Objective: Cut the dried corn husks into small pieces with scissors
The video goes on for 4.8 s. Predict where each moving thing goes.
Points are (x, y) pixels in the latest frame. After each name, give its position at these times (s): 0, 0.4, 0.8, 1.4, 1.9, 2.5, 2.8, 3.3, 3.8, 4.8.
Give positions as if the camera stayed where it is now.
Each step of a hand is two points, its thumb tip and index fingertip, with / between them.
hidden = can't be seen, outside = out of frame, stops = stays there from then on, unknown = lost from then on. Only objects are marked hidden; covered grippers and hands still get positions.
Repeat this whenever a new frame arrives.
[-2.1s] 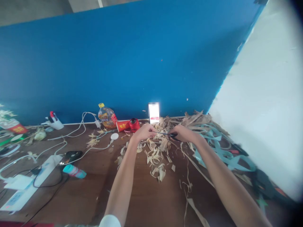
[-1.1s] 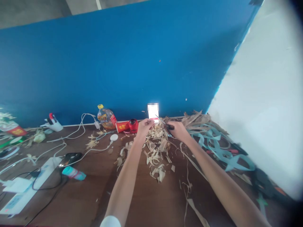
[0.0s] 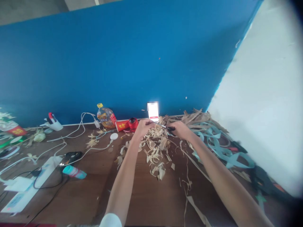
black-handled scissors: (167, 129) (164, 126) (162, 127) (162, 127) (163, 127) (164, 126) (164, 126) (165, 126) (166, 124) (171, 119)
small dried corn husk piece: (153, 124) (155, 121) (154, 122) (153, 122) (154, 122) (154, 121) (154, 121) (154, 121) (156, 120) (164, 122)
left hand: (156, 124)/(156, 125) (155, 118)/(154, 121) (153, 118)/(151, 122) (153, 118)/(151, 122) (153, 118)/(152, 121) (153, 118)/(153, 122) (154, 118)/(154, 122) (154, 119)/(154, 122) (155, 119)/(153, 121) (165, 125)/(167, 126)
right hand: (173, 130)/(167, 130) (166, 129)/(165, 129) (164, 130)/(161, 129) (165, 131)/(161, 129) (166, 131)/(163, 131) (167, 129)/(166, 130) (167, 130)/(164, 130) (169, 129)/(168, 132) (163, 128)/(162, 125) (166, 123)/(167, 117)

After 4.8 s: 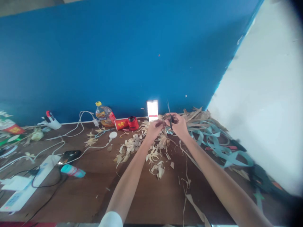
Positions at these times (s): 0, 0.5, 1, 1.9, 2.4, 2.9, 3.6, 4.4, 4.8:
black-handled scissors: (170, 118) (170, 118) (170, 118) (162, 125) (163, 124) (166, 125) (169, 129) (171, 123) (169, 124)
small dried corn husk piece: (163, 120) (163, 121) (162, 121) (155, 119) (155, 118) (156, 120) (156, 125) (154, 119) (156, 118)
left hand: (165, 124)/(166, 125) (163, 123)/(165, 124) (162, 122)/(164, 124) (155, 116)/(156, 121) (155, 117)/(156, 120) (156, 120)/(157, 122) (156, 126)/(156, 130) (155, 119)/(155, 122) (156, 118)/(157, 120)
right hand: (166, 121)/(167, 115) (166, 122)/(166, 115) (165, 123)/(165, 116) (163, 129)/(158, 124) (163, 128)/(159, 125) (167, 130)/(162, 129) (172, 132)/(171, 134) (172, 126)/(168, 127) (169, 128)/(165, 127)

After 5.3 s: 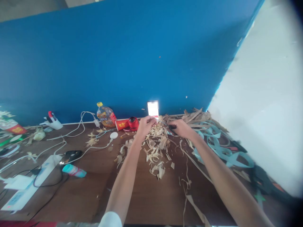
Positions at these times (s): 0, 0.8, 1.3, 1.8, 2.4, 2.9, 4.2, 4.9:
black-handled scissors: (169, 126) (164, 125) (161, 127) (158, 129) (162, 124) (162, 127) (161, 127) (166, 126)
small dried corn husk piece: (156, 120) (154, 120) (152, 121) (148, 121) (151, 120) (152, 119) (151, 119) (146, 129)
left hand: (156, 119)/(156, 122) (153, 116)/(152, 120) (149, 116)/(151, 122) (147, 117)/(149, 124) (152, 117)/(153, 119) (152, 116)/(151, 119) (153, 117)/(152, 120) (147, 131)/(148, 131)
right hand: (173, 129)/(169, 131) (167, 128)/(163, 128) (164, 131)/(159, 127) (161, 133)/(156, 129) (164, 129)/(161, 130) (161, 131)/(159, 130) (164, 131)/(160, 130) (164, 131)/(165, 128)

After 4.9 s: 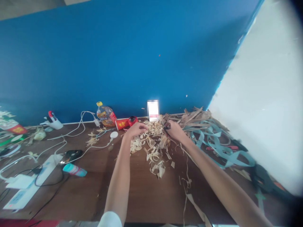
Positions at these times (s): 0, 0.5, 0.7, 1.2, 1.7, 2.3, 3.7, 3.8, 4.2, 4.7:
black-handled scissors: (167, 125) (169, 125) (172, 123) (173, 131) (171, 134) (167, 136) (169, 138) (170, 138) (170, 136) (169, 135)
left hand: (147, 130)/(148, 130) (131, 141)/(132, 139) (139, 136)/(139, 134) (165, 140)/(163, 142) (161, 138)/(162, 135) (159, 139)/(159, 140) (160, 138)/(161, 140) (161, 139)/(162, 141) (161, 141)/(162, 142) (154, 130)/(155, 134)
right hand: (165, 131)/(165, 127) (168, 129)/(169, 126) (171, 127)/(172, 124) (175, 134)/(174, 130) (168, 135)/(168, 127) (166, 139)/(167, 127) (166, 139)/(165, 132) (167, 139)/(165, 132) (168, 138)/(166, 134) (169, 138)/(168, 130)

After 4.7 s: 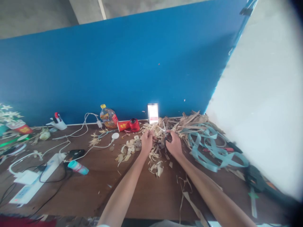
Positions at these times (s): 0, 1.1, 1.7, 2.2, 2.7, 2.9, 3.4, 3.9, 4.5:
black-handled scissors: (168, 136) (166, 171) (161, 133) (168, 130) (168, 133) (170, 129) (164, 131) (166, 131) (166, 131)
long dried corn husk strip: (192, 204) (160, 149) (143, 122) (153, 134) (151, 129) (155, 130) (155, 129) (156, 130) (160, 130)
left hand: (153, 131)/(154, 135) (160, 123)/(161, 126) (144, 121)/(146, 122) (156, 135)/(157, 138) (153, 130)/(155, 132) (157, 132)/(159, 135) (156, 130)/(157, 134) (157, 131)/(159, 135) (159, 132)/(162, 138)
right hand: (167, 140)/(166, 132) (160, 176)/(160, 167) (157, 136)/(157, 133) (165, 126)/(166, 126) (165, 132)/(166, 130) (167, 127)/(168, 126) (162, 133)/(160, 131) (163, 132)/(163, 127) (164, 132)/(165, 125)

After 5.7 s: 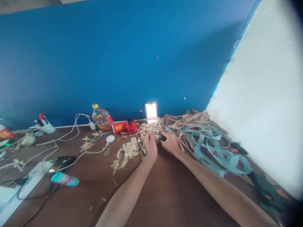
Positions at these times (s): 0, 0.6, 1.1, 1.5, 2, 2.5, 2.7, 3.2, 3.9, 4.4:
right hand: (162, 139)/(158, 135) (161, 141)/(158, 137) (160, 141)/(157, 138) (160, 140)/(158, 137) (159, 140)/(157, 138) (161, 140)/(159, 142) (161, 140)/(159, 143) (161, 140)/(158, 142) (160, 140)/(157, 142) (163, 139)/(158, 137)

